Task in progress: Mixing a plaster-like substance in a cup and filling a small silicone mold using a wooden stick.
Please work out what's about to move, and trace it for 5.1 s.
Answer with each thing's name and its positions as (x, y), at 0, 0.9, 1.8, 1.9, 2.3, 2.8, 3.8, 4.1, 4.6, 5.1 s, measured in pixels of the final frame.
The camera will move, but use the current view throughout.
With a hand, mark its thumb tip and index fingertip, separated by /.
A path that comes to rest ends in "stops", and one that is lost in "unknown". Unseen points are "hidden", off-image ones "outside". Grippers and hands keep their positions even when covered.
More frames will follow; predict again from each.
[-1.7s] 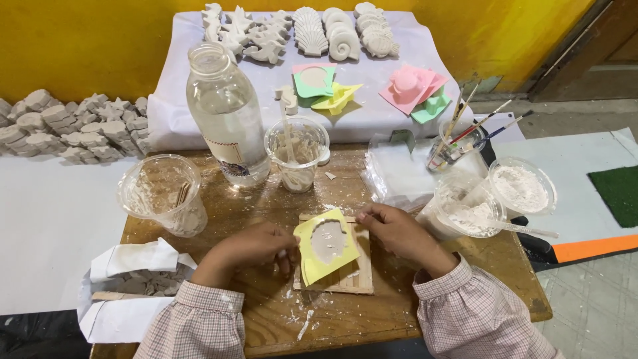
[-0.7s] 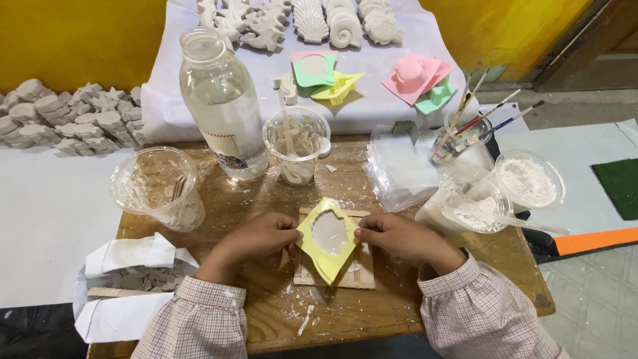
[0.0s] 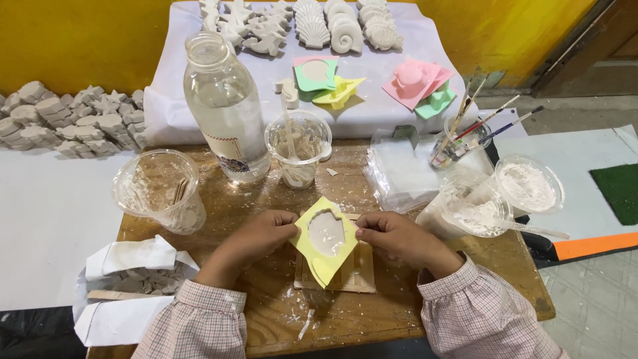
yellow silicone mold filled with plaster: (325, 239) (327, 237) (326, 243) (321, 233) (308, 241) (311, 233) stops
small wooden popsicle-stick board: (340, 259) (340, 259) (340, 259) (340, 259) (340, 259) (338, 253) (358, 267) (376, 231) (368, 248) (352, 248)
left hand: (297, 232)/(302, 242) (301, 234)/(304, 242) (301, 234)/(306, 240) (296, 226)/(304, 230) (295, 218)/(293, 232) (288, 219)/(289, 229) (290, 219)/(292, 223) (296, 218)/(292, 224) (292, 213)/(287, 222) (290, 217)/(291, 221)
right hand: (359, 233)/(356, 240) (360, 231)/(355, 237) (360, 236)/(353, 243) (357, 233)/(350, 239) (358, 230)/(349, 225) (361, 220)/(362, 211) (400, 233)/(407, 225) (425, 224)/(430, 206) (389, 239)/(403, 227) (385, 254)/(390, 248)

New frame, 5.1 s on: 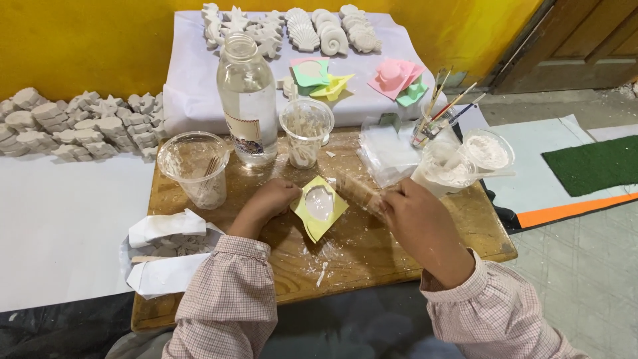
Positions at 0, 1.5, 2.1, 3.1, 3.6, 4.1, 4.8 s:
yellow silicone mold filled with plaster: (319, 207) (325, 213) (330, 192) (334, 218) (338, 211) stops
small wooden popsicle-stick board: (363, 196) (321, 166) (358, 176) (373, 175) (371, 215) (369, 216) (367, 218)
left hand: (299, 194)/(299, 200) (307, 190)/(307, 173) (301, 175)/(319, 180) (332, 185)/(329, 189) (321, 193)/(315, 201) (318, 187)/(317, 198) (319, 185)/(321, 194)
right hand: (385, 207)/(388, 203) (357, 180)/(362, 163) (384, 193)/(388, 194) (387, 206)/(398, 206) (387, 223)/(399, 219) (377, 230)/(399, 224) (393, 226)/(397, 222)

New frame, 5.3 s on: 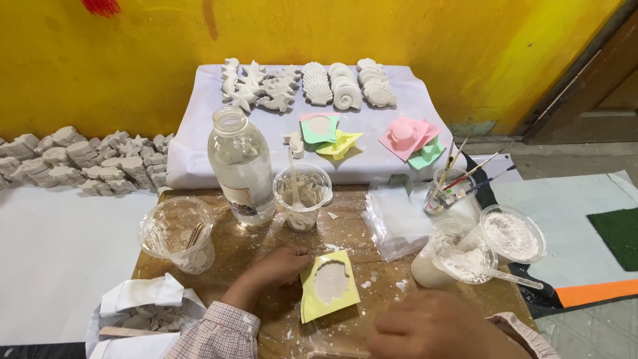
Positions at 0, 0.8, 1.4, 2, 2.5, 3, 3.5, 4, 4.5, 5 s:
small wooden popsicle-stick board: (339, 355) (346, 303) (332, 347) (338, 312) (341, 286) (359, 282) (351, 301) (343, 295) (335, 289) (344, 278)

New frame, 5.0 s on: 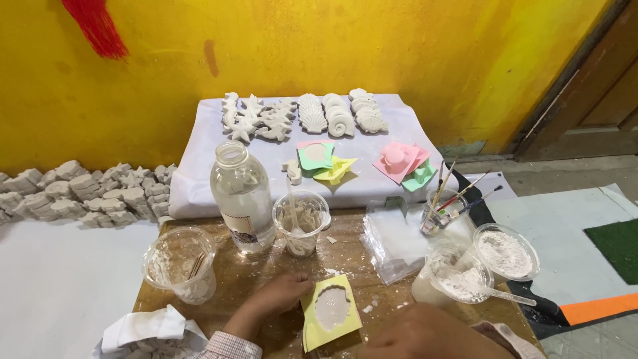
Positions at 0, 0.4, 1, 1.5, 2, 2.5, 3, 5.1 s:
small wooden popsicle-stick board: (343, 302) (351, 293) (361, 280) (356, 297) outside (336, 355) (337, 320) (341, 353)
left hand: (314, 283)/(317, 288) (313, 283)/(317, 295) (314, 284)/(315, 292) (314, 283)/(317, 289) (313, 282)/(313, 284) (313, 283)/(310, 277) (315, 283)/(318, 293) (312, 286)/(312, 297)
right hand: outside/(381, 353) outside (365, 352)/(380, 354) (368, 344)/(389, 347) (368, 353)/(393, 351) outside/(385, 352) (364, 353)/(386, 358) (371, 340)/(397, 344)

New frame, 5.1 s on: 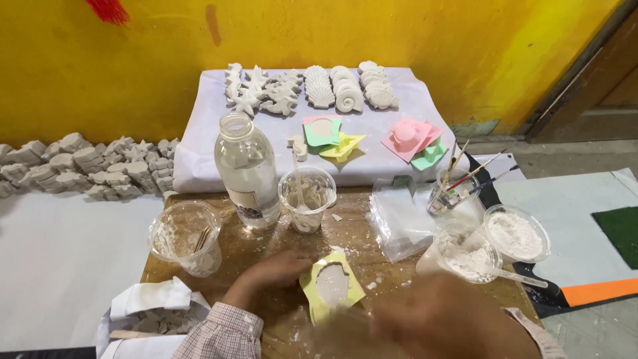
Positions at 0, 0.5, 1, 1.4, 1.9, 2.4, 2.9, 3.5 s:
small wooden popsicle-stick board: (347, 331) (348, 341) (350, 318) (352, 300) (360, 270) (368, 261) (373, 258) (324, 341)
left hand: (317, 265)/(317, 275) (314, 256)/(318, 267) (318, 256)/(319, 261) (318, 256)/(319, 265) (321, 264)/(324, 263) (316, 260)/(317, 264) stops
right hand: (377, 319)/(403, 323) (384, 334)/(405, 339) (367, 325)/(394, 329) (373, 339)/(397, 335) (372, 334)/(387, 331) (382, 334)/(390, 335) (380, 328)/(391, 327) (357, 347)/(377, 344)

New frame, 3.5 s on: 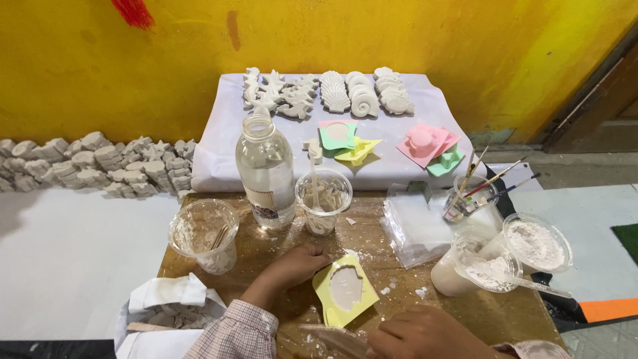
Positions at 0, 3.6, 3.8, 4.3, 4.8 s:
right hand: (370, 348)/(390, 346) (411, 340)/(432, 351) outside outside unknown

